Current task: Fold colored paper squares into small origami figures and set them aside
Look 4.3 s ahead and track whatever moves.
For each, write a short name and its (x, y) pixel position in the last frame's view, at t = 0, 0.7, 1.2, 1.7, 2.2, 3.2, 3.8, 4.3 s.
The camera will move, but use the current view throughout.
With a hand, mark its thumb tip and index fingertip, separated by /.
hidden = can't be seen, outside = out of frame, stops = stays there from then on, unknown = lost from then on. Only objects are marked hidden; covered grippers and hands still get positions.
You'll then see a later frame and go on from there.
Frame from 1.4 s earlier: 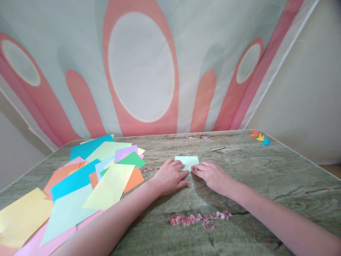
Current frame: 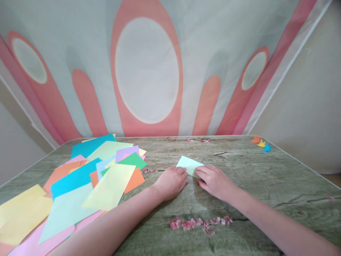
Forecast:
left hand: (189, 182)/(188, 177) (188, 180)/(187, 177) (186, 177)/(185, 178) (188, 175)/(185, 176) (186, 176)/(187, 171) (199, 197)/(194, 184) (195, 191)/(190, 179) (195, 191)/(190, 176)
right hand: (199, 179)/(196, 177) (204, 175)/(199, 175) (198, 181)/(198, 183) (196, 179)/(194, 176) (197, 171)/(199, 176) (201, 170)/(203, 173) (196, 165)/(198, 169) (196, 166)/(199, 169)

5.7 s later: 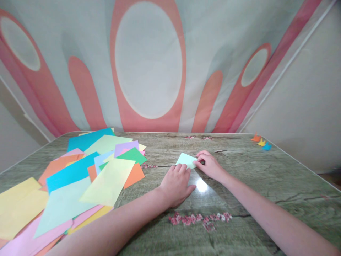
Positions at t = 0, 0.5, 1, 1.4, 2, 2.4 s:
right hand: (195, 162)/(199, 165) (196, 162)/(199, 165) (196, 161)/(198, 162) (199, 169)/(193, 169) (199, 169)/(195, 170) (207, 167)/(205, 169)

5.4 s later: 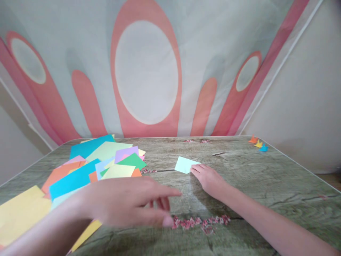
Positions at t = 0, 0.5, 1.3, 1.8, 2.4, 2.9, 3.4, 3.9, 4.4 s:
mint green folded paper: (186, 166) (185, 173) (185, 172) (185, 172) (185, 170) stops
left hand: (169, 203)/(176, 188) (181, 186)/(181, 185) (184, 184)/(186, 183) unknown
right hand: (199, 175)/(191, 173) (196, 175)/(191, 176) (193, 174)/(189, 175) (193, 175)/(189, 174) (192, 175)/(189, 173) (194, 180)/(191, 179) (196, 179)/(193, 180) (206, 182)/(193, 182) (208, 178)/(190, 174)

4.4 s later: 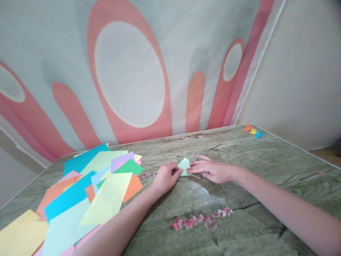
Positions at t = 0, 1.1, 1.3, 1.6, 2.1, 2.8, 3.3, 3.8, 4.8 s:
left hand: (181, 171)/(180, 174) (191, 191)/(187, 175) (196, 199)/(187, 175) (196, 199)/(187, 176) (196, 199)/(187, 176) (187, 186)/(183, 170) (186, 186)/(184, 169) (184, 184)/(184, 170) unknown

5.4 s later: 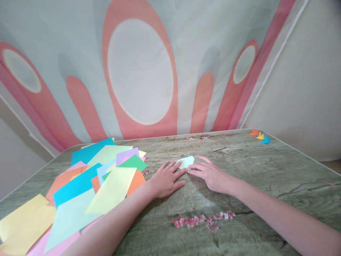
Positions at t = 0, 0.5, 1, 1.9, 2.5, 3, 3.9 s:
left hand: (185, 183)/(188, 169) (186, 179)/(188, 168) (187, 182)/(188, 167) (186, 181)/(182, 165) (181, 176)/(174, 162) (178, 170)/(175, 164) (178, 167)/(177, 160)
right hand: (202, 175)/(188, 172) (199, 176)/(188, 174) (199, 177)/(187, 173) (198, 178)/(186, 173) (198, 177)/(185, 173) (191, 174)/(181, 173) (199, 174)/(183, 169)

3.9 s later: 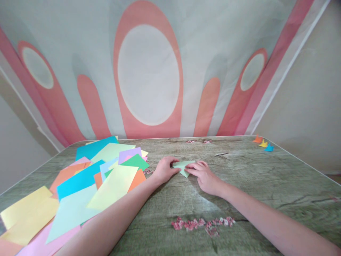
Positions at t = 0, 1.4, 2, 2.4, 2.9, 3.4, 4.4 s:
left hand: (179, 169)/(179, 162) (180, 170)/(182, 168) (181, 172)/(184, 169) (185, 175)/(184, 170) (187, 180)/(185, 169) (187, 180)/(184, 169) (190, 181)/(185, 168)
right hand: (200, 177)/(184, 171) (190, 169)/(187, 166) (189, 169)/(188, 170) (190, 170)/(188, 170) (190, 172)/(185, 170) (196, 171)/(192, 168) (192, 173)/(187, 168)

